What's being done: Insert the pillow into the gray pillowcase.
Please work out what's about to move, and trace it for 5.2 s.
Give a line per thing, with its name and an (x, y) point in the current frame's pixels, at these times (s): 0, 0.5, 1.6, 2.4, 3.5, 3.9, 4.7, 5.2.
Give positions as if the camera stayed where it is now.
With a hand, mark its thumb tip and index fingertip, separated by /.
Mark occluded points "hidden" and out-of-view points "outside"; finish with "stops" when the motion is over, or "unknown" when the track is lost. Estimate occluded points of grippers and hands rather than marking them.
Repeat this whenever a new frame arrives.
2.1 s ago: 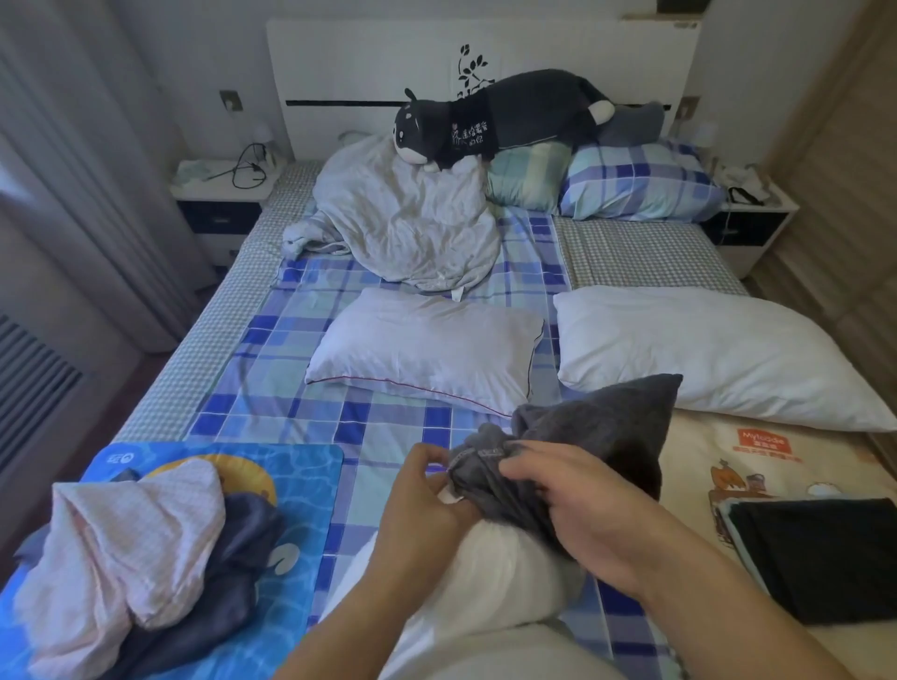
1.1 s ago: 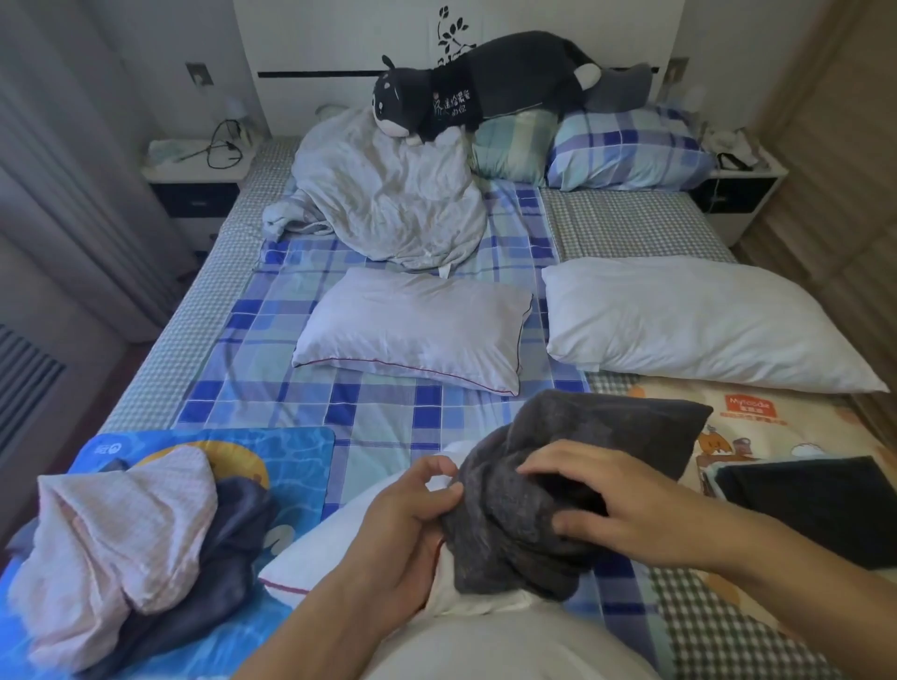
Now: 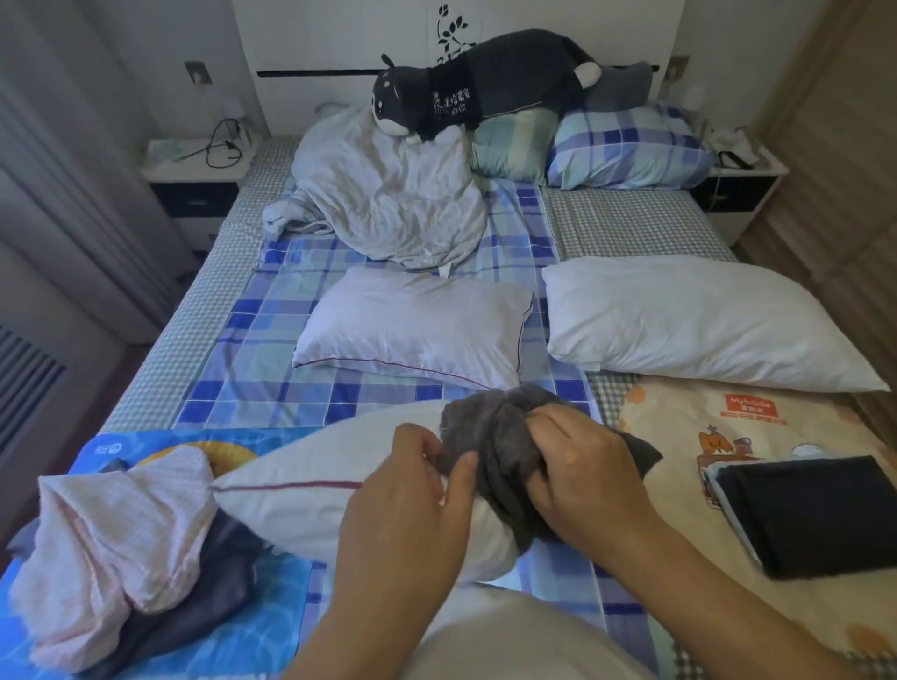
gray zippered pillowcase: (519, 456) (466, 480) (494, 503) (508, 500) (503, 513) (513, 525) (507, 519) (540, 547)
white pillow with red piping: (357, 484) (377, 425) (379, 421) (422, 401) (454, 374) (459, 370) (434, 418) (445, 409)
left hand: (472, 450)/(441, 460) (340, 335)/(331, 353) (452, 440)/(428, 458) (430, 377)/(423, 391) (491, 432)/(459, 419) (498, 481)/(458, 427) (460, 421)/(478, 447) (479, 483)/(474, 489)
right hand: (531, 450)/(534, 449) (482, 434)/(500, 435) (496, 451)/(520, 462) (529, 449)/(561, 456) (507, 436)/(522, 441) (502, 419)/(508, 425) (519, 405)/(526, 411) (468, 367)/(454, 346)

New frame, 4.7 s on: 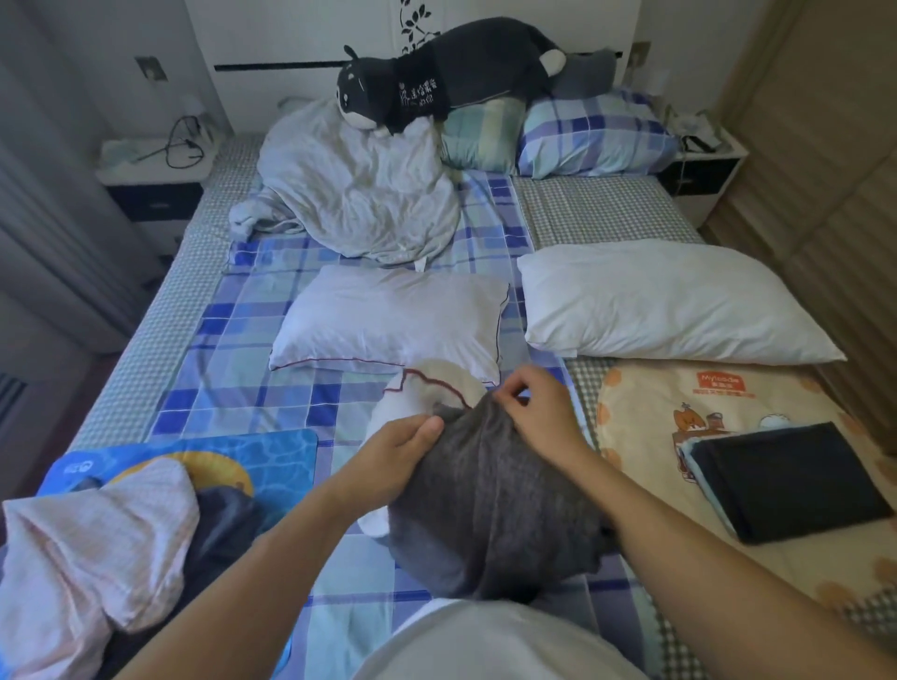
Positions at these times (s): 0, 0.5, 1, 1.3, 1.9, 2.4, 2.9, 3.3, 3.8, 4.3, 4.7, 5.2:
gray zippered pillowcase: (491, 508) (522, 532) (501, 523) (510, 546) (526, 568) (532, 567) (542, 575) (552, 559) (485, 532) (522, 531) (563, 517) (596, 542)
white pillow with red piping: (413, 414) (422, 404) (392, 408) (420, 407) (445, 435) (456, 442) (441, 472) (429, 493) (411, 438) (414, 476) (468, 437) (489, 468)
left hand: (439, 415)/(459, 439) (460, 474)/(455, 481) (403, 415)/(400, 432) (448, 482)/(443, 489) (441, 454)/(431, 367) (451, 442)/(439, 386) (482, 451)/(498, 418) (465, 470)/(484, 465) (424, 448)/(413, 471) (440, 416)/(455, 436) (470, 519)/(467, 500) (496, 543)/(494, 554)
right hand: (498, 395)/(504, 400) (443, 361)/(429, 340) (438, 389)/(439, 436) (480, 446)/(454, 443) (476, 487)/(493, 486) (496, 483)/(485, 474) (495, 504)/(509, 503) (461, 448)/(470, 451) (465, 513)/(489, 432) (495, 475)/(519, 430) (559, 447)/(575, 390) (610, 435)/(607, 416)

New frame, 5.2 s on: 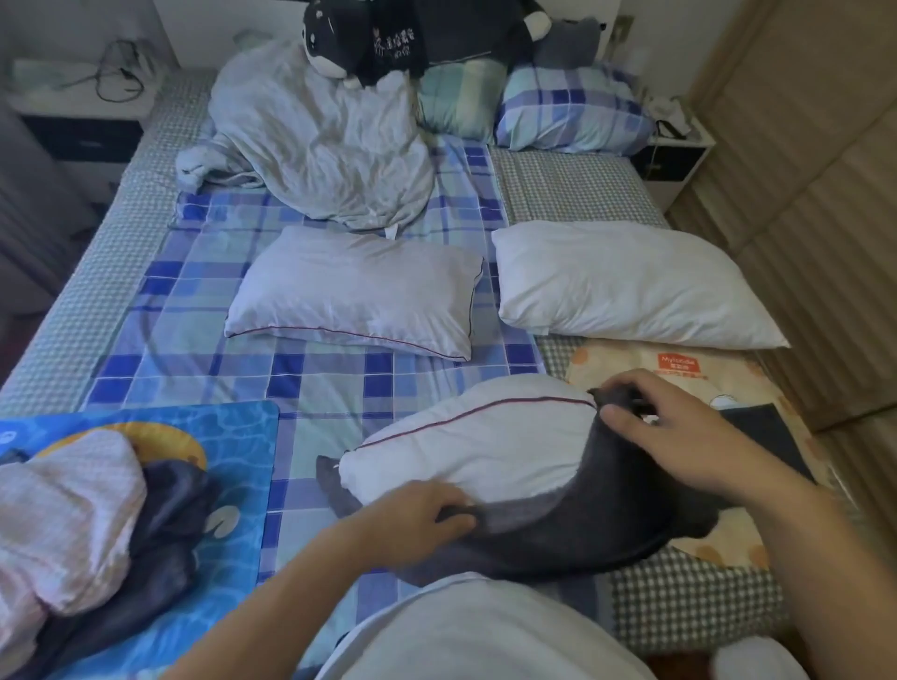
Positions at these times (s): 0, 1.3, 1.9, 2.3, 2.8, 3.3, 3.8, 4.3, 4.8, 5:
gray zippered pillowcase: (575, 519) (446, 493) (433, 435) (430, 394) (428, 412) (406, 443) (451, 461) (465, 459) (454, 463) (486, 462)
white pillow with red piping: (469, 446) (445, 549) (421, 491) (431, 408) (435, 404) (406, 440) (451, 454) (470, 403) (453, 437) (491, 445)
left hand: (474, 519)/(471, 530) (385, 501)/(385, 488) (292, 478)/(290, 462) (303, 388)/(314, 390) (304, 348)/(316, 334) (574, 463)/(568, 444) (328, 524)/(319, 527) (348, 388)/(312, 432) (335, 452)/(310, 485) (330, 470)/(311, 495)
right hand: (595, 415)/(592, 395) (571, 503)/(572, 507) (603, 429)/(606, 401) (580, 328)/(563, 324) (600, 338)/(592, 343) (539, 395)/(544, 392) (604, 363)/(605, 375) (645, 371)/(634, 373) (500, 419)/(489, 407) (345, 497)/(348, 497)

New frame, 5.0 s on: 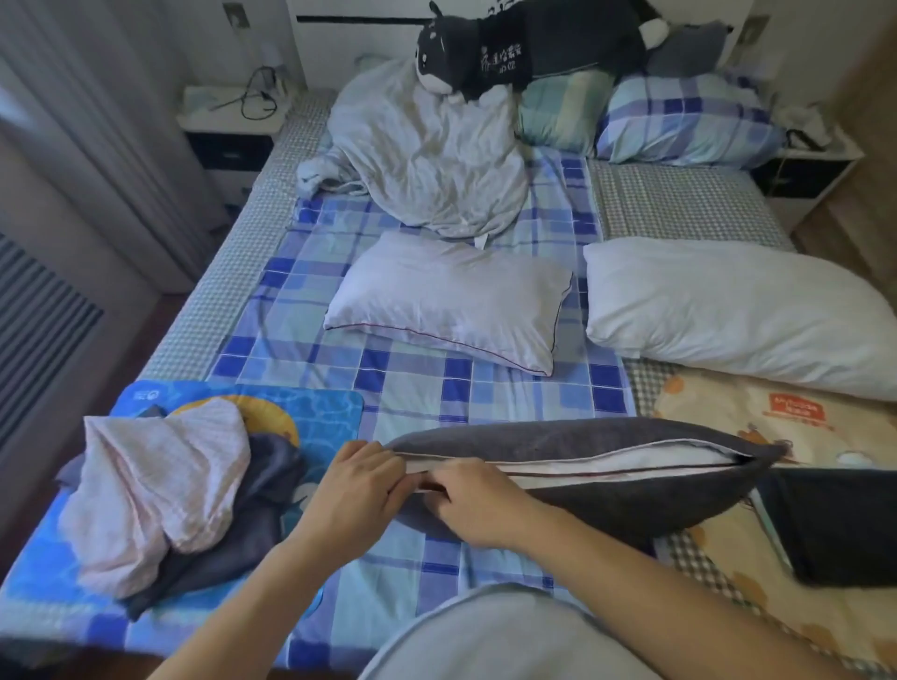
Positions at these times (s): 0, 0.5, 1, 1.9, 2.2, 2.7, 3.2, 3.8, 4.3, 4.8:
gray zippered pillowcase: (568, 484) (594, 486) (599, 515) (602, 506) (599, 495) (607, 489) (568, 481) (547, 493) (509, 502) (496, 512)
white pillow with red piping: (575, 467) (589, 459) (610, 500) (603, 473) (615, 459) (636, 452) (620, 415) (644, 450) (625, 427) (624, 411)
left hand: (414, 466)/(395, 487) (466, 484)/(448, 503) (399, 532)/(382, 501) (413, 470)/(420, 466) (443, 477)/(454, 466) (445, 459)/(444, 472) (454, 484)/(435, 459) (491, 484)/(471, 485) (480, 497)/(465, 482) (526, 484)/(509, 479)
right hand: (425, 494)/(426, 495) (447, 454)/(435, 467) (408, 476)/(411, 503) (416, 469)/(416, 463) (454, 446)/(459, 457) (500, 422)/(498, 432) (513, 427)/(515, 441) (521, 448)/(523, 458) (543, 461)/(548, 475) (596, 437)/(593, 433)

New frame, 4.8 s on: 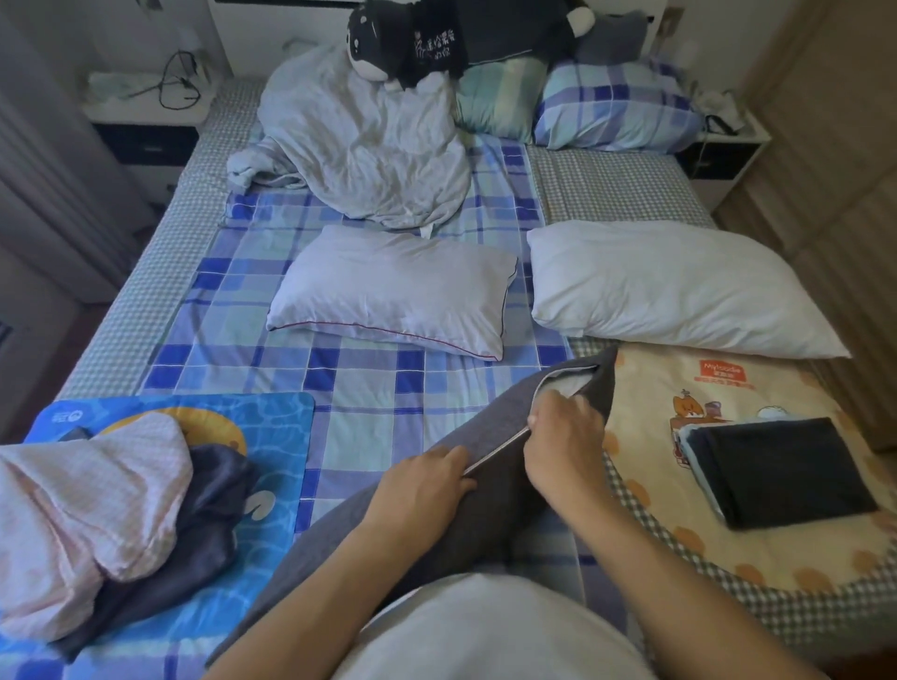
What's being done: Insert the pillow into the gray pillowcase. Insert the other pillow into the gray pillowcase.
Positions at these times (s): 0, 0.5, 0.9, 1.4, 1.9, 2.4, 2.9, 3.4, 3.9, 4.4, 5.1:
gray zippered pillowcase: (455, 498) (454, 501) (450, 494) (463, 496) (460, 489) (401, 284) (424, 269) stops
white pillow with red piping: (397, 289) (397, 289) (397, 289) (394, 288) (394, 259) (520, 48) (488, 296) (473, 344) (469, 368) (522, 102) (341, 324)
left hand: (476, 467)/(461, 464) (469, 473)/(454, 478) (400, 389)/(383, 374) (399, 445)/(388, 421) (346, 421)/(342, 444) (281, 191)/(256, 201) (367, 378)/(380, 390) (358, 384)/(325, 385) (358, 484)/(348, 481) (557, 259)/(508, 245) (233, 282)/(231, 276)
right hand: (541, 414)/(538, 410) (508, 459)/(503, 409) (489, 376)/(500, 391) (462, 306)/(471, 324) (472, 284)/(469, 276) (578, 159)/(601, 130) (619, 412)/(627, 395) (564, 399)/(580, 421) (582, 477)/(585, 464) (521, 365)/(523, 359) (451, 287)/(458, 298)

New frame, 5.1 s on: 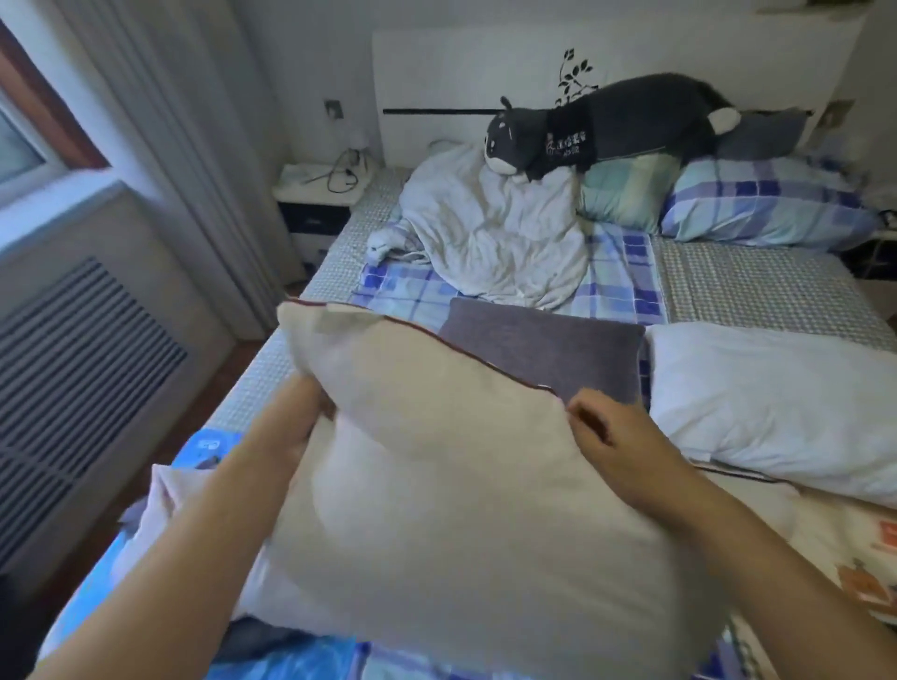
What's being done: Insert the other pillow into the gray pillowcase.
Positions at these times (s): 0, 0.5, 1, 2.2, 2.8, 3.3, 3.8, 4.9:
white pillow with red piping: (476, 512) (731, 611) outside stops
dark gray pillowcase: outside outside outside (743, 516) (618, 376) (568, 405) (587, 449) (574, 464)
left hand: (368, 391)/(366, 384) (510, 651)/(507, 599) (738, 662)/(723, 640) outside (368, 265)/(410, 285) (415, 236)/(465, 208) (704, 356)/(675, 212) (512, 394)/(505, 396)
right hand: (568, 414)/(575, 429) outside/(718, 641) outside (833, 337)/(812, 372) outside outside (695, 292)/(680, 310) outside

